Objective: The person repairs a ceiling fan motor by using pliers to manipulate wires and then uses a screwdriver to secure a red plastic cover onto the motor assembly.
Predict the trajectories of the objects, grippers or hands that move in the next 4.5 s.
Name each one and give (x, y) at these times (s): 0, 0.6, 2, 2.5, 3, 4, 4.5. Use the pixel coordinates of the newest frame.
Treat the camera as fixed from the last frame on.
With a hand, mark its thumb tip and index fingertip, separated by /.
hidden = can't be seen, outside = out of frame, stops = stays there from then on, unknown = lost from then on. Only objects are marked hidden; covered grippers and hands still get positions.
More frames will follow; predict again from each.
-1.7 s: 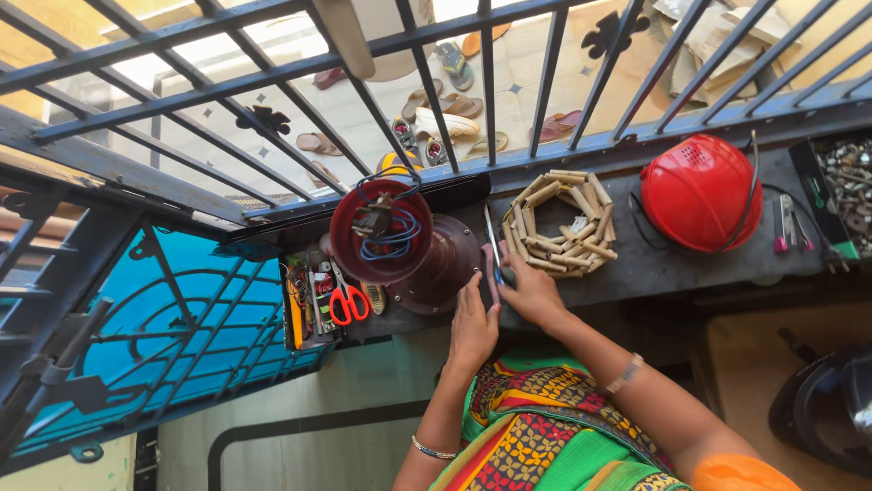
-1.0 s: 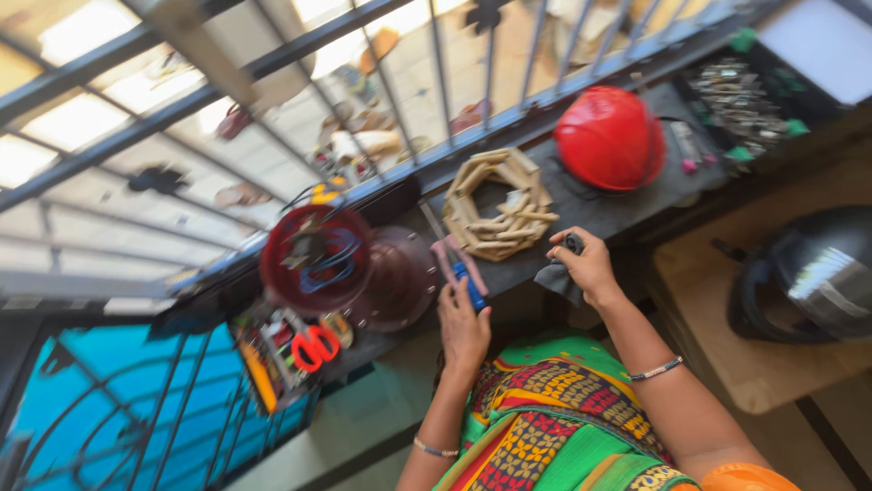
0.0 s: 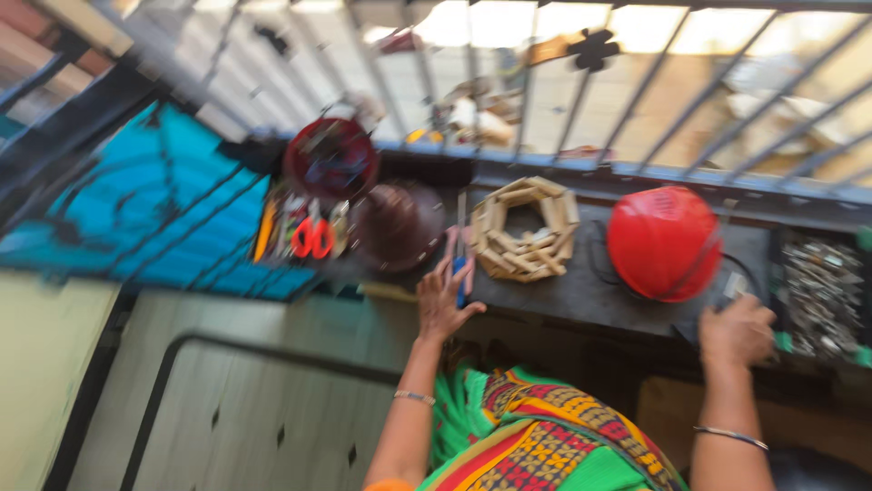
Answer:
red round plastic device with black cord: (664, 243) (664, 243) (664, 243) (664, 243) (693, 202) (652, 223) (664, 235)
dark grey cloth: (698, 336) (539, 357) (579, 312) (642, 332) (740, 277) (750, 280) (721, 262)
small pink-tipped metal tools: (736, 288) (514, 319) (448, 208) stops
left hand: (486, 304)/(465, 264) (465, 308)/(441, 290) (542, 314)/(551, 311) (588, 312)/(596, 311) (685, 254)/(693, 247) (633, 191)/(620, 176) (632, 229)/(617, 189)
right hand: (712, 308)/(746, 303) (526, 322)/(522, 301) (610, 296)/(606, 291) (680, 325)/(671, 328) (736, 273)/(753, 262) (705, 234)/(704, 224) (717, 241)/(725, 231)

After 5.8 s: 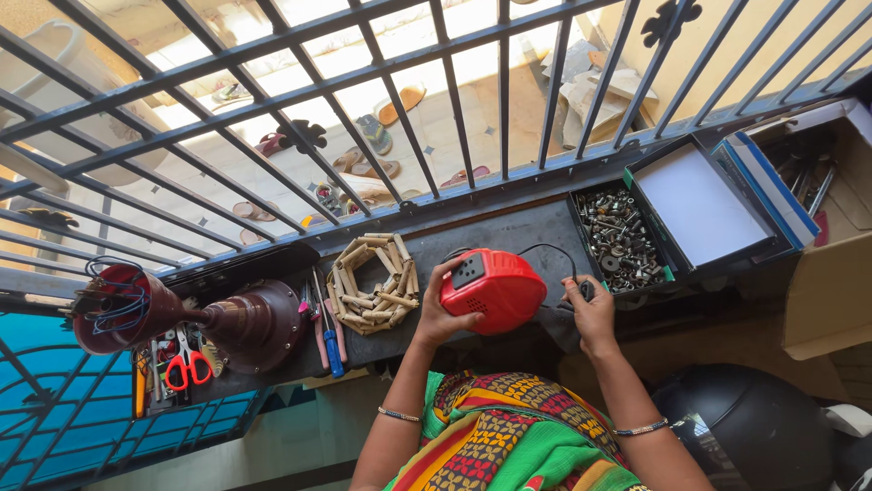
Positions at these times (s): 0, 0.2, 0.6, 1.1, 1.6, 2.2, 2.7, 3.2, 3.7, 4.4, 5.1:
red round plastic device with black cord: (493, 291) (486, 290) (476, 250) (447, 280) (425, 277) (490, 286) (512, 259) (588, 190) (602, 216) (532, 308) (671, 181)
dark grey cloth: (565, 316) (572, 318) (550, 353) (612, 312) (589, 304) (537, 253) stops
left hand: (484, 318)/(460, 258) (470, 307)/(435, 255) (447, 282)/(406, 237) (396, 298)/(418, 252) (354, 302)/(380, 261) (458, 320)/(431, 222) (450, 210)/(468, 196) (527, 313)/(520, 263) (521, 292)/(511, 283) (526, 226)/(503, 213) (573, 276)/(576, 291)
right hand: (568, 282)/(564, 284) (571, 281)/(568, 284) (536, 303)/(528, 298) (620, 260)/(615, 260) (585, 269)/(585, 262) (528, 352)/(514, 240) (577, 265)/(536, 232) (622, 252)/(654, 185) (614, 257)/(670, 207) (600, 305)/(558, 271) (737, 240)/(732, 187)

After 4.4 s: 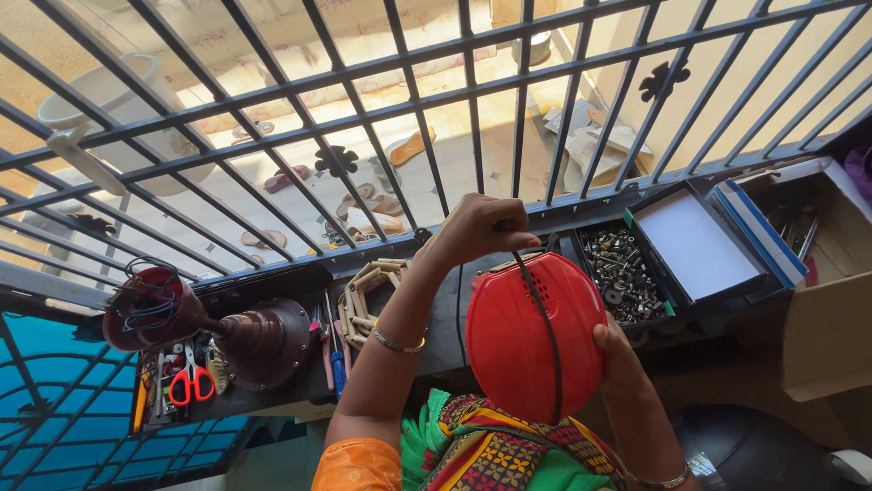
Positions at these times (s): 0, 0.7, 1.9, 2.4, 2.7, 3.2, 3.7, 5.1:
red round plastic device with black cord: (535, 336) (671, 220) (551, 338) (556, 327) (566, 307) (507, 307) (473, 302) (519, 289)
left hand: (534, 245)/(513, 234) (576, 299)/(579, 315) (532, 263)/(529, 250) (518, 241)/(531, 238) (502, 277)/(520, 266) (467, 322)/(481, 294) (474, 326)/(453, 286) (515, 319)/(506, 280)
right hand: (602, 326)/(562, 296) (725, 261)/(722, 220) (604, 353)/(588, 297) (632, 322)/(587, 303) (632, 306)/(582, 277) (560, 309)/(524, 293) (516, 306)/(499, 292) (543, 281)/(563, 268)

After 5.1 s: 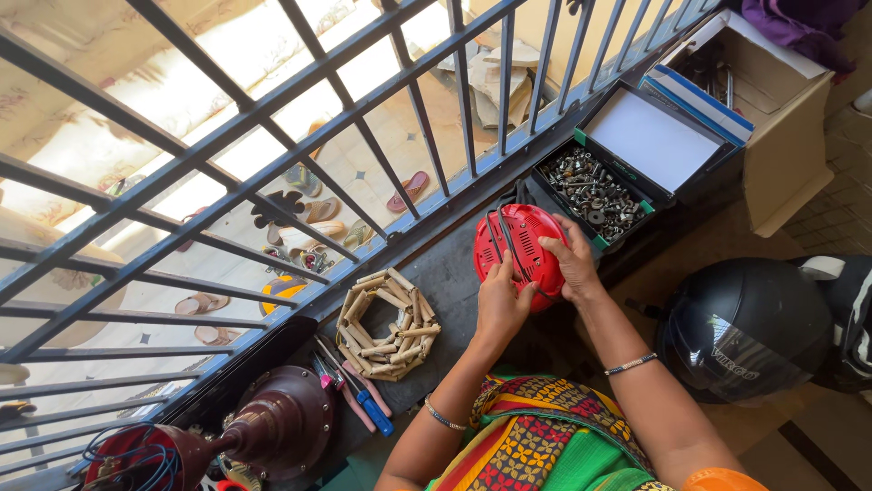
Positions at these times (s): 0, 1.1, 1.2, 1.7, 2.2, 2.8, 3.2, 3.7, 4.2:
left hand: (533, 287)/(507, 251) (519, 293)/(498, 269) (525, 297)/(501, 269) (519, 299)/(500, 266) (497, 299)/(493, 270) (487, 290)/(477, 258) (476, 291)/(475, 280) (493, 281)/(472, 264) (488, 282)/(467, 265)
right hand: (543, 239)/(552, 216) (533, 273)/(559, 248) (532, 263)/(557, 240) (530, 252)/(549, 232) (529, 260)/(560, 223) (494, 263)/(497, 255) (488, 240)/(485, 236) (490, 243)/(487, 239) (492, 262)/(489, 260)

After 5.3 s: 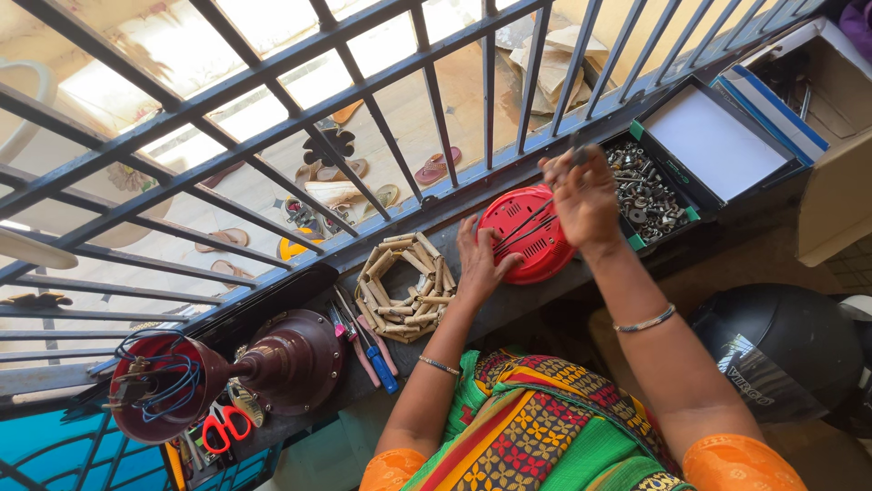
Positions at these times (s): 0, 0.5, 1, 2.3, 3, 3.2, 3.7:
red round plastic device with black cord: (526, 235) (522, 236) (531, 222) stops
left hand: (520, 254)/(495, 235) (519, 248)/(508, 236) (518, 239)/(508, 234) (524, 234)/(516, 223) (495, 271)/(480, 252) (493, 284)/(489, 266) (520, 268)/(518, 254)
right hand: (577, 171)/(576, 157) (512, 173)/(504, 173) (515, 271)/(506, 272) (533, 262)/(522, 254) (531, 256)/(523, 235) (529, 259)/(520, 235) (532, 262)/(524, 245)

